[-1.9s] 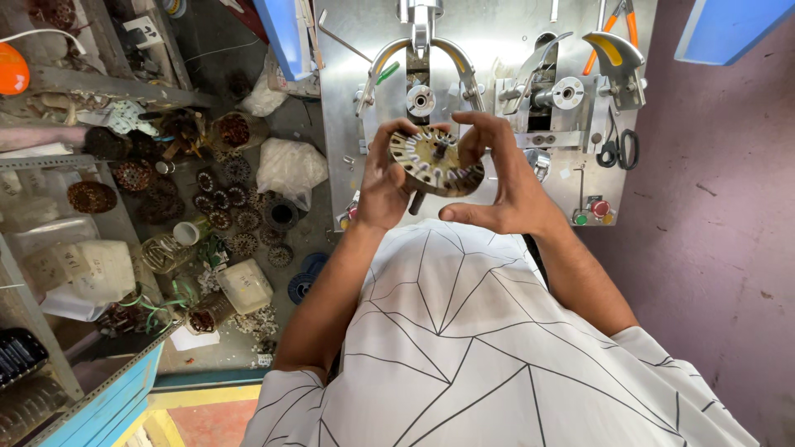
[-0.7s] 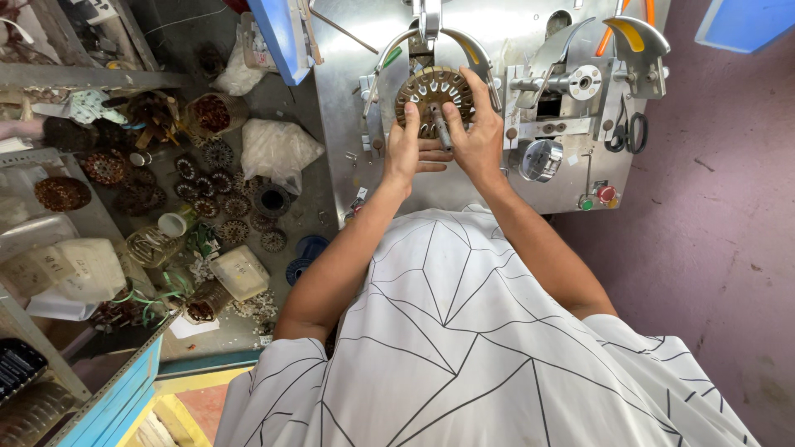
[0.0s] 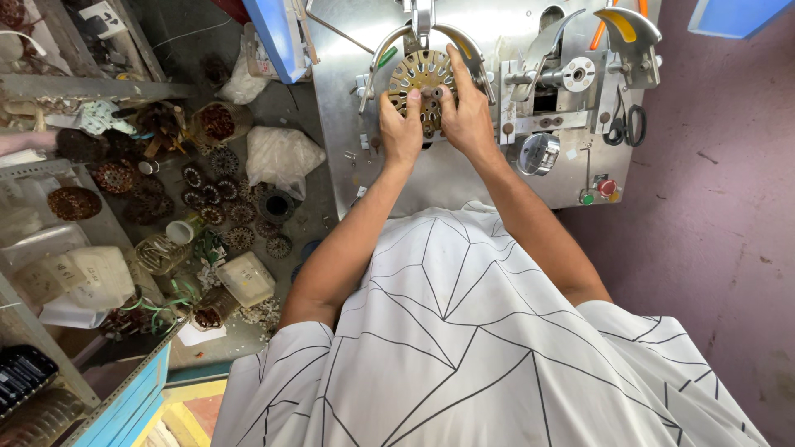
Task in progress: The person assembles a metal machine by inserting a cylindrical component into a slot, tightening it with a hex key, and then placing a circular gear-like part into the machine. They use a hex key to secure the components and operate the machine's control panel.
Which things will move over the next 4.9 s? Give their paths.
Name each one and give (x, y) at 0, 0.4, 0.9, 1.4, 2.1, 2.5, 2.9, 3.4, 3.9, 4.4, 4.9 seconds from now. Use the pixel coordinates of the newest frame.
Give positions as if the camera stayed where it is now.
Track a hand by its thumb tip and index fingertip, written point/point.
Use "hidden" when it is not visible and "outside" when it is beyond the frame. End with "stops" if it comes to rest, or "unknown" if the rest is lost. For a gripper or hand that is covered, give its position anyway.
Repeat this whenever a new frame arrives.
round slotted stator with shaft: (422, 89) (420, 94) (423, 93) (431, 112) (431, 112) (431, 112) (431, 112) (431, 112) (421, 105) (417, 101) (418, 98)
small steel hex key: hidden hidden hidden hidden hidden (439, 199) (426, 184) (451, 169) (448, 151) (443, 147) (424, 153)
left hand: (414, 91)/(403, 89) (414, 92)/(402, 94) (411, 84)/(400, 87) (408, 114)/(406, 118) (463, 189)/(463, 191) (425, 180)/(421, 177) (414, 179)/(415, 171) (437, 173)/(442, 177) (426, 127)/(421, 117) (423, 129)/(421, 116) (418, 129)/(415, 120)
right hand: (442, 88)/(453, 43) (441, 89)/(449, 44) (439, 81)/(448, 39) (492, 182)/(497, 180) (467, 191)/(476, 189) (462, 184)/(466, 165) (435, 203)/(434, 197) (455, 180)/(466, 155) (453, 176)/(458, 169) (437, 174)/(444, 162) (420, 177)/(429, 159)

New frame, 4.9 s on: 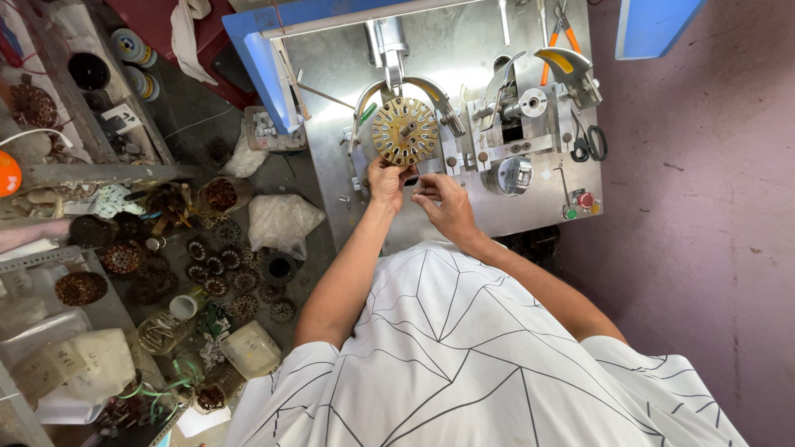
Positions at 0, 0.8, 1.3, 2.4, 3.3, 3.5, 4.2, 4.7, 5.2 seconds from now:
left hand: (408, 160)/(404, 153) (398, 155)/(394, 146) (411, 161)/(387, 136) (440, 154)/(403, 96) (412, 159)/(414, 159) (409, 154)/(413, 152) stops
right hand: (416, 198)/(422, 181) (400, 191)/(409, 173) (432, 175)/(420, 181) (433, 177)/(422, 189) (431, 184)/(424, 195) (429, 181)/(421, 191) (417, 186)/(417, 197) (418, 184)/(416, 194) (420, 184)/(429, 188)

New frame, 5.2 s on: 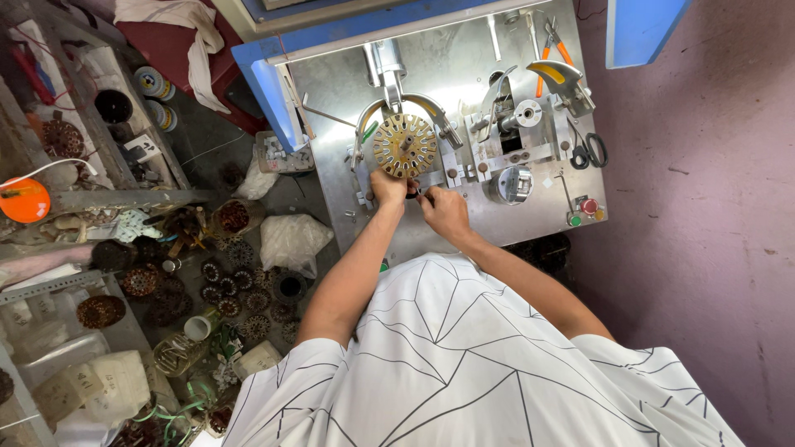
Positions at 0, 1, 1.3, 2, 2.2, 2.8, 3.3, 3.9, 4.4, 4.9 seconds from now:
small steel hex key: (419, 192) (439, 206) (445, 210) stops
left hand: (404, 169)/(408, 168) (429, 167)/(382, 129) (432, 169)/(387, 129) (430, 169)/(391, 129) (429, 168)/(391, 129) (430, 166)/(393, 128) (430, 166)/(394, 128) (431, 166)/(395, 128) (435, 162)/(386, 123) (374, 241)/(353, 239)
right hand: (418, 198)/(428, 202) (414, 175)/(421, 169) (402, 154)/(399, 139) (394, 158)/(391, 138) (402, 147)/(392, 132) (401, 150)/(394, 134) (411, 146)/(400, 133) (397, 156)/(395, 135) (409, 188)/(415, 162) (409, 9)/outside

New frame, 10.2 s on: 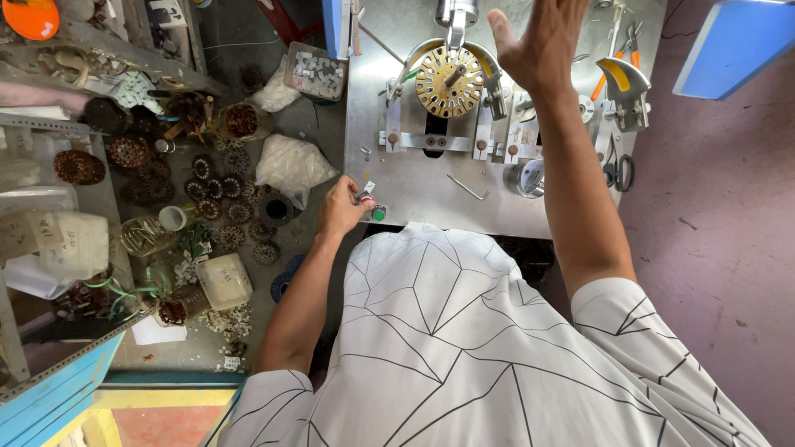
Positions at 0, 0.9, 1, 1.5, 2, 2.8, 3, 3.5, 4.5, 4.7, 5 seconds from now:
round slotted stator with shaft: (448, 82) (468, 64) (467, 61) (471, 65) (447, 72) stops
left hand: (371, 205)/(355, 193) (480, 83)/(446, 27) (480, 81)/(447, 25) (482, 85)/(448, 31) (436, 47)/(411, 15) (451, 28)/(444, 21) (437, 92)/(439, 87) (384, 194)/(366, 183) (372, 206)/(360, 200) (363, 206)/(350, 205) (366, 200)/(349, 202)
right hand: (503, 21)/outside (467, 86)/(464, 74) (467, 84)/(465, 72) (463, 82)/(466, 67) (445, 167)/(457, 144) (488, 105)/(492, 96) (484, 90)/(483, 80) (458, 128)/(451, 122) (436, 193)/(428, 183) (439, 189)/(433, 180) (449, 161)/(447, 154)

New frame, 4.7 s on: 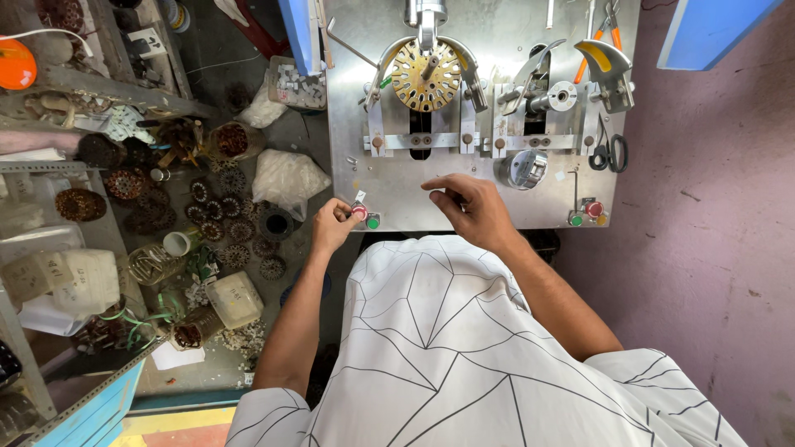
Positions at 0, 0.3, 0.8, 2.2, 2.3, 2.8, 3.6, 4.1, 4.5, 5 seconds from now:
shiny cylindrical metal fixture: (527, 169) (527, 169) (527, 169) (527, 169) (527, 169) (548, 164) (544, 185) (646, 79) outside outside
left hand: (361, 215)/(348, 215) (363, 209)/(347, 213) (363, 178)/(348, 159) (495, 173)/(484, 161) (507, 146)/(490, 159) (551, 137)/(502, 157) (536, 169)/(519, 171) (650, 96)/(614, 53) outside outside
right hand: (433, 197)/(425, 188) (440, 166)/(438, 159) (459, 189)/(463, 173) (501, 186)/(500, 183) (525, 188)/(529, 184) (557, 178)/(567, 167) (557, 184)/(548, 190) (646, 89)/(619, 91) outside outside

